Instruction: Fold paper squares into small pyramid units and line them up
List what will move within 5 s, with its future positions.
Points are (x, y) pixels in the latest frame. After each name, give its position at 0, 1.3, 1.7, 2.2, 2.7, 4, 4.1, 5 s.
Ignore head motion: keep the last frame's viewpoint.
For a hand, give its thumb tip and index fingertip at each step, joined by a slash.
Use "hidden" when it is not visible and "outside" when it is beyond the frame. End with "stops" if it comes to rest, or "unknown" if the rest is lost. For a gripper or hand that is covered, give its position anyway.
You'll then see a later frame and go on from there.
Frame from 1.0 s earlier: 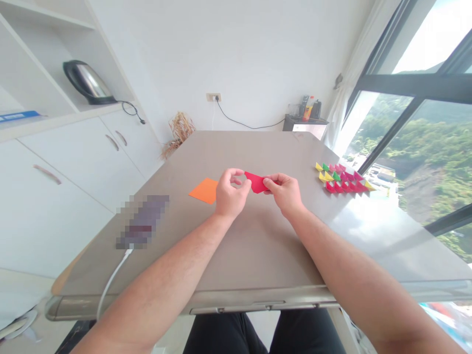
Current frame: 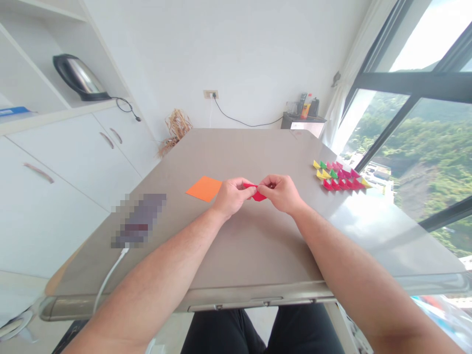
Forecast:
left hand: (258, 189)/(256, 191) (256, 183)/(259, 190) (254, 183)/(258, 189) (251, 183)/(257, 190) (250, 185)/(255, 191) (252, 180)/(254, 188) (251, 180)/(253, 186) (258, 184)/(256, 186)
right hand: (260, 189)/(260, 194) (260, 186)/(252, 186) (261, 187)/(251, 187) (261, 190)/(250, 188) (263, 190)/(251, 188) (261, 191)/(251, 186) (260, 190)/(253, 184) (257, 188)/(258, 186)

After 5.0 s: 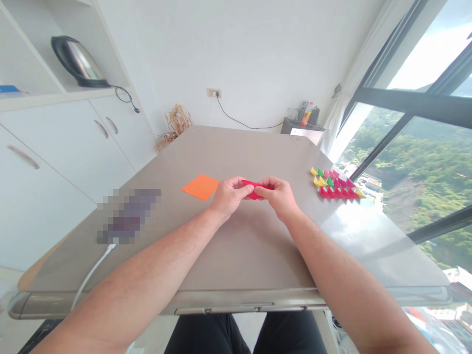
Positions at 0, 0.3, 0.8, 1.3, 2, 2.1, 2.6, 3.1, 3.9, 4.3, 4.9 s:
left hand: (256, 186)/(254, 188) (251, 182)/(248, 182) (252, 184)/(247, 183) (252, 184)/(247, 183) (252, 184)/(248, 183) (255, 186)/(251, 185) (251, 183)/(250, 185) (247, 183)/(249, 179) (244, 182)/(246, 181) (250, 183)/(246, 183) (256, 188)/(251, 181)

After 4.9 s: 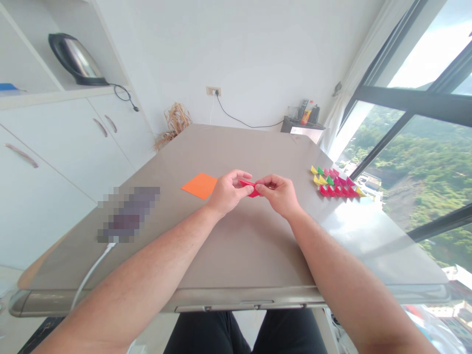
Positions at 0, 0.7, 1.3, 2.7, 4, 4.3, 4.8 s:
red folded paper: (252, 189) (252, 188) (253, 190) (253, 193) (253, 196) (251, 196) (256, 198)
left hand: (256, 186)/(251, 180) (255, 185)/(252, 185) (253, 184)/(252, 185) (249, 184)/(251, 188) (253, 183)/(250, 189) stops

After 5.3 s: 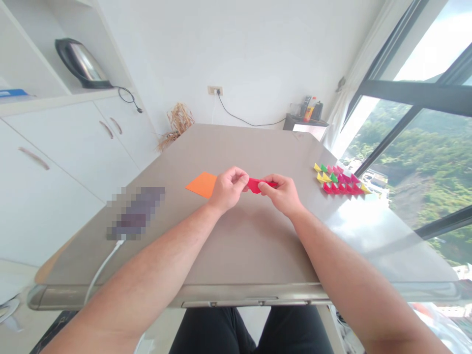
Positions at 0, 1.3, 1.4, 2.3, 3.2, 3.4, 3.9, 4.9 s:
left hand: (250, 175)/(246, 180) (255, 181)/(253, 184) (254, 180)/(251, 184) (256, 185)/(254, 189) (254, 183)/(253, 185) (256, 185)/(255, 188) (257, 187)/(258, 190) (246, 174)/(243, 178)

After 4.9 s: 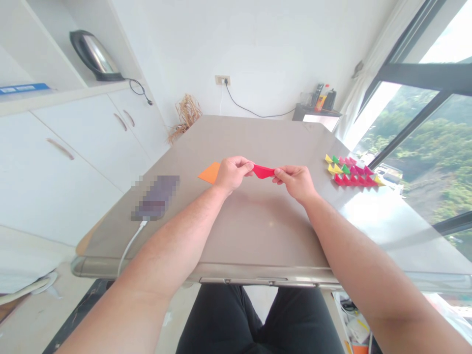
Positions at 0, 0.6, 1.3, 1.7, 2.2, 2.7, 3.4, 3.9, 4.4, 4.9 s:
left hand: (256, 163)/(253, 168) (263, 164)/(261, 157) (267, 174)/(266, 162) (269, 179)/(274, 167) (264, 178)/(271, 164) (260, 174)/(269, 167) (262, 174)/(269, 171) (262, 170)/(263, 169) (261, 170)/(265, 167) (262, 174)/(262, 169)
right hand: (273, 170)/(270, 175) (268, 177)/(261, 175) (265, 178)/(264, 175) (268, 178)/(265, 174) (271, 177)/(269, 177) (265, 178)/(266, 172) (265, 177)/(266, 175) (266, 177)/(266, 173) (266, 178)/(262, 178) (266, 180)/(258, 182)

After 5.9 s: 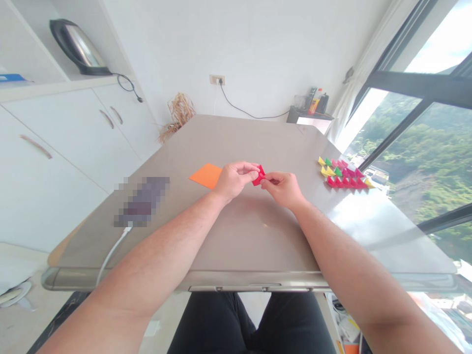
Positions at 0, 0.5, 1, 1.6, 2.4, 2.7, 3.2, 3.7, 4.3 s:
red folded paper: (259, 175) (262, 177) (262, 178) (262, 175) (264, 183) (261, 183) stops
left hand: (259, 173)/(259, 172) (263, 176)/(260, 177) (262, 177)/(261, 181) (261, 176)/(259, 179) (263, 180)/(262, 183) (261, 176)/(259, 179) stops
right hand: (262, 182)/(260, 186) (261, 177)/(258, 177) (262, 178)/(262, 181) (267, 172)/(266, 169) (264, 179)/(266, 180) stops

